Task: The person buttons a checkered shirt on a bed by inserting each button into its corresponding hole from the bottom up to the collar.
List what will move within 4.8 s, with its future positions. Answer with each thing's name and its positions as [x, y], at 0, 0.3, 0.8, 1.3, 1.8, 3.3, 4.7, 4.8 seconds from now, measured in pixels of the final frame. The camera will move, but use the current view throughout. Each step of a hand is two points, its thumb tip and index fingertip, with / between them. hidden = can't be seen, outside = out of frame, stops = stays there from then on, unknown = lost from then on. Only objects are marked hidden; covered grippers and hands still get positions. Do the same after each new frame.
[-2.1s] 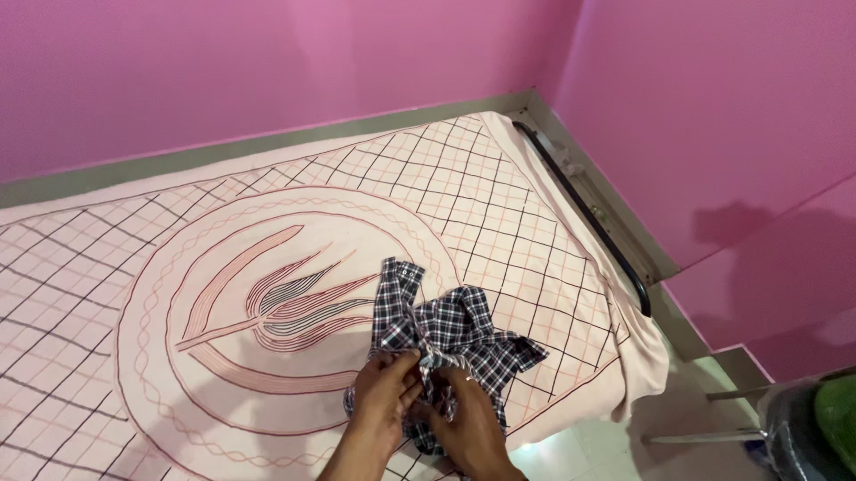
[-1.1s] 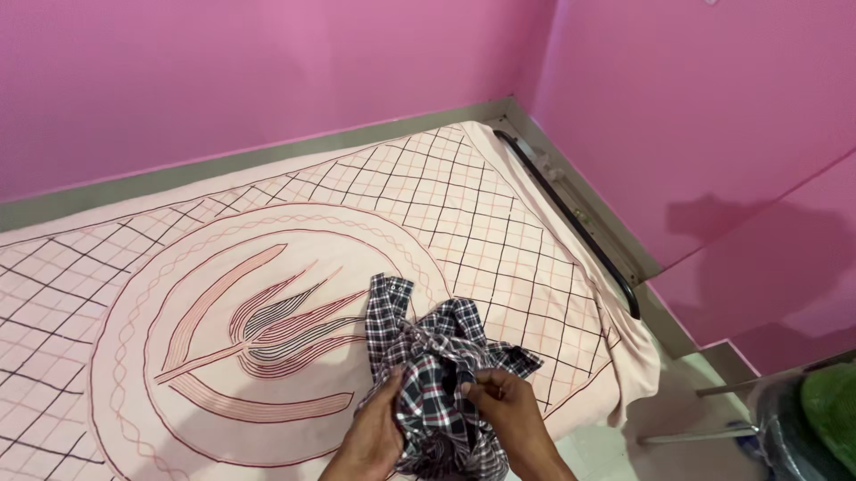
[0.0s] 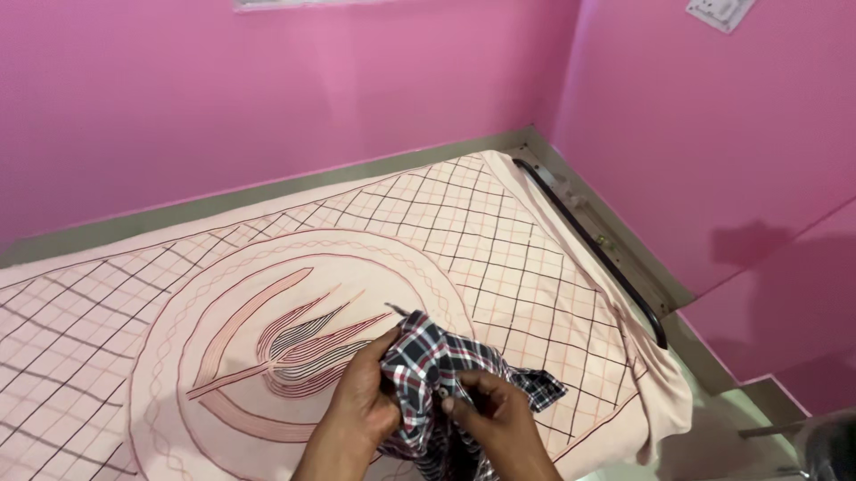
dark checkered shirt: [447, 385] [427, 404] [420, 395] [418, 396] [420, 401] [401, 401] [412, 412] [407, 406]
left hand: [395, 330]/[411, 327] [352, 362]/[330, 353] [412, 393]/[416, 394] [409, 422]/[408, 415] [419, 440]/[424, 442] [413, 439]/[422, 440] [406, 420]/[407, 411] [428, 440]/[424, 427]
right hand: [448, 404]/[451, 385] [456, 385]/[451, 382] [428, 420]/[423, 420] [428, 435]/[420, 431] [453, 436]/[449, 428] [428, 444]/[416, 432] [434, 427]/[449, 435] [438, 426]/[429, 431]

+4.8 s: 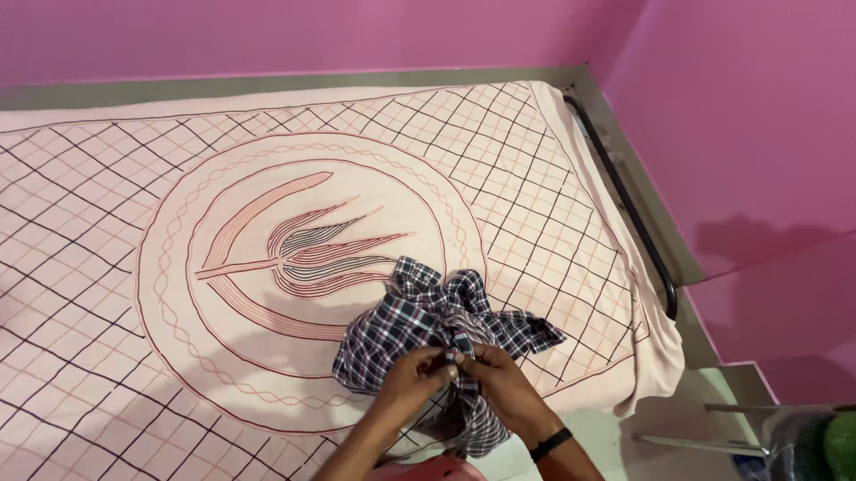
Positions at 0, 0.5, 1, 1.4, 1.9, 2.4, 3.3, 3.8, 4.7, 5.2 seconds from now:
dark checkered shirt: [436, 337] [439, 339] [438, 334] [438, 328] [442, 328] [445, 331] [437, 331] [445, 338] [440, 339] [453, 343]
left hand: [453, 373]/[449, 359] [444, 367]/[444, 359] [437, 364]/[432, 356] [437, 362]/[433, 360] [438, 365]/[436, 359] [443, 361]/[447, 357] [458, 366]/[446, 343] [440, 355]/[433, 353] [414, 358]/[404, 354] [429, 383]/[418, 386]
right hand: [463, 361]/[454, 364] [462, 371]/[456, 361] [452, 368]/[457, 363] [452, 365]/[455, 363] [451, 366]/[447, 364] [459, 361]/[453, 362] [468, 343]/[468, 340] [473, 371]/[479, 368] [532, 366]/[522, 356] [511, 366]/[505, 375]

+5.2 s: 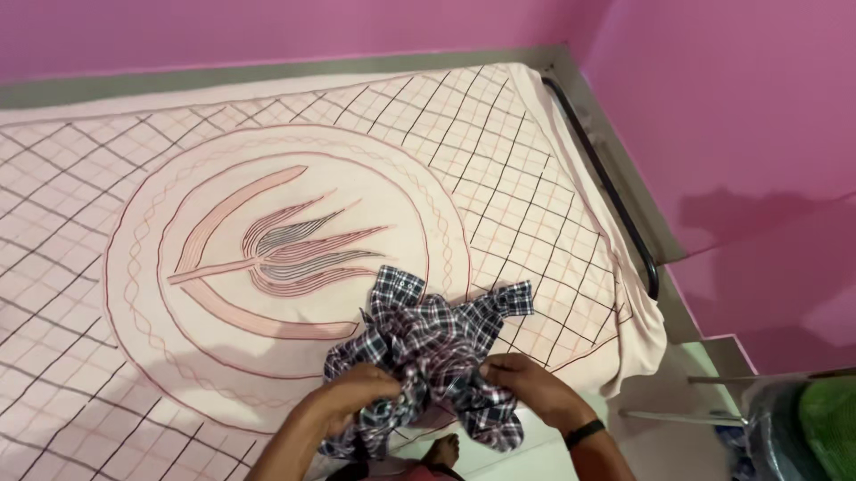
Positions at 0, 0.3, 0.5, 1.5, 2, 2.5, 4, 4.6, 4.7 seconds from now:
dark checkered shirt: [425, 350] [427, 348] [424, 350] [412, 346] [411, 335] [411, 340] [412, 326] [405, 328] [403, 327]
left hand: [403, 393]/[393, 396] [395, 373]/[399, 376] [391, 376]/[394, 379] [406, 381]/[399, 379] [413, 360]/[411, 361] [404, 297]/[401, 293] [402, 307]/[389, 298] [382, 336]/[367, 329] [364, 328]/[363, 341]
right hand: [484, 370]/[479, 379] [488, 372]/[479, 380] [486, 391]/[476, 393] [426, 379]/[428, 369] [425, 365]/[422, 362] [414, 308]/[415, 298] [439, 304]/[431, 304] [404, 340]/[408, 352] [410, 332]/[403, 339]

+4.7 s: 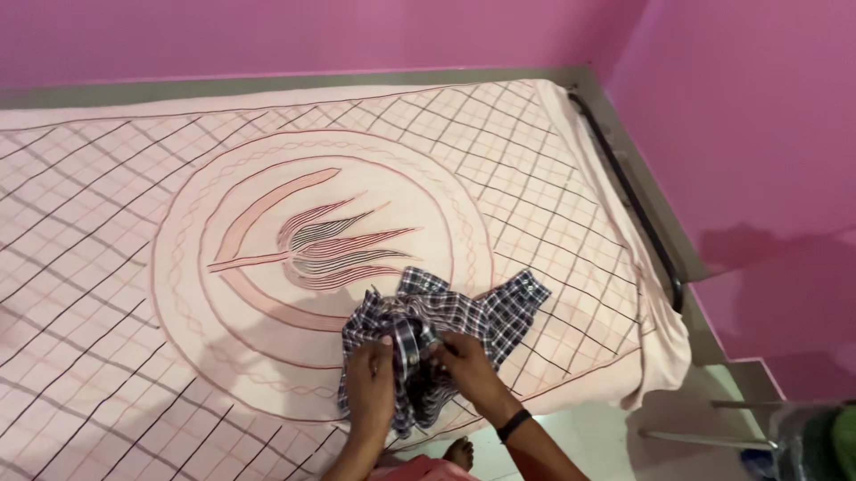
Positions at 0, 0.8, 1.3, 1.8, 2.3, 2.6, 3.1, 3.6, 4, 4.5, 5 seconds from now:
left hand: [388, 341]/[387, 353] [423, 363]/[420, 345] [421, 364]/[415, 351] [428, 396]/[421, 378] [437, 376]/[426, 366] [435, 378]/[424, 371] [432, 373]/[412, 374] [431, 378]/[411, 376] [424, 368]/[409, 366] [419, 367]/[407, 363] [418, 369]/[398, 371]
right hand: [435, 347]/[428, 354] [428, 346]/[427, 351] [470, 351]/[479, 347] [502, 381]/[495, 383] [476, 381]/[471, 377] [459, 371]/[462, 374] [443, 381]/[449, 369] [442, 380]/[440, 375] [435, 377]/[437, 367] [438, 375]/[432, 370] [431, 379]/[429, 366]

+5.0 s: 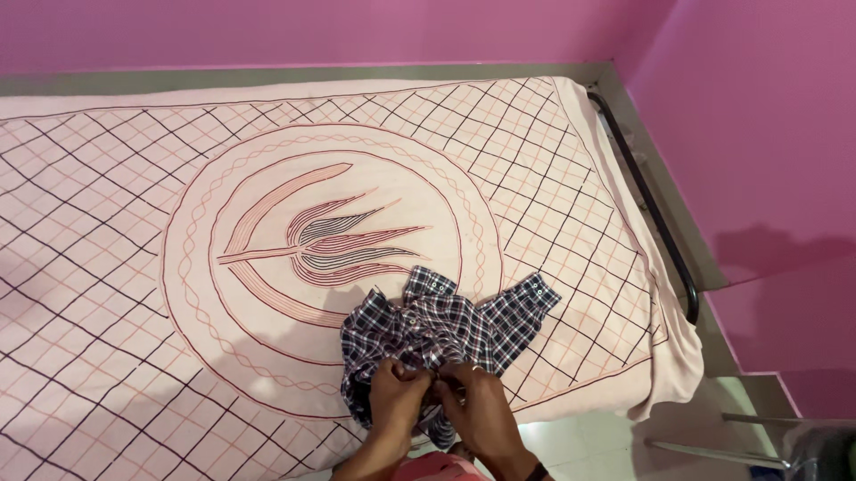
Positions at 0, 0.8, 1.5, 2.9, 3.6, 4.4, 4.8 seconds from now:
left hand: [428, 375]/[408, 375] [435, 370]/[416, 367] [418, 340]/[406, 331] [427, 368]/[423, 357] [432, 367]/[424, 351] [439, 375]/[433, 364] [437, 375]/[432, 362]
right hand: [442, 386]/[441, 374] [446, 382]/[450, 371] [466, 349]/[460, 347] [442, 367]/[437, 372] [461, 373]/[456, 374] [451, 375]/[456, 374] [452, 380]/[448, 379]

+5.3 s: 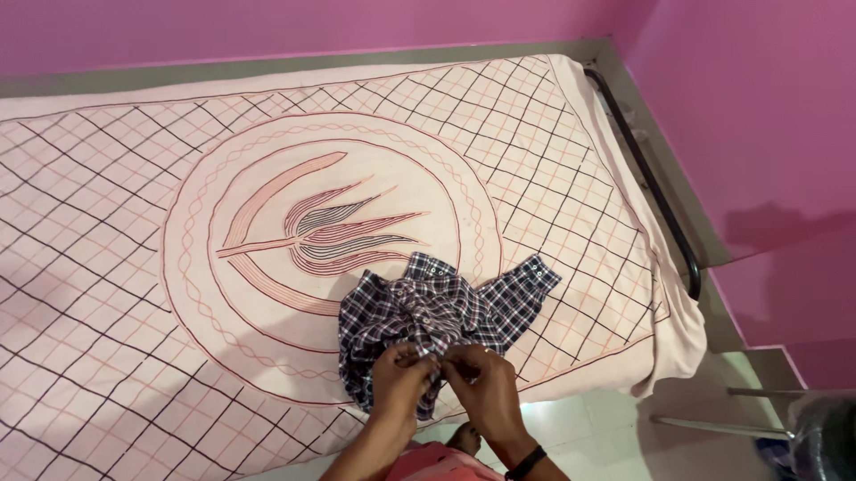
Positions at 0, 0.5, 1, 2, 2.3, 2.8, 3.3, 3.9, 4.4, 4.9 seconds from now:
left hand: [433, 356]/[423, 347] [434, 352]/[429, 353] [441, 332]/[431, 336] [443, 329]/[438, 325] [448, 336]/[441, 332] [449, 348]/[443, 340] [447, 347]/[441, 344] [441, 352]/[437, 349] [439, 356]/[429, 347] [436, 352]/[417, 350]
right hand: [448, 367]/[450, 357] [449, 365]/[454, 351] [449, 345]/[451, 339] [460, 334]/[461, 323] [452, 351]/[454, 338] [468, 350]/[461, 350] [465, 349]/[455, 352] [463, 356]/[458, 360] [474, 352]/[467, 357] [452, 354]/[456, 346]

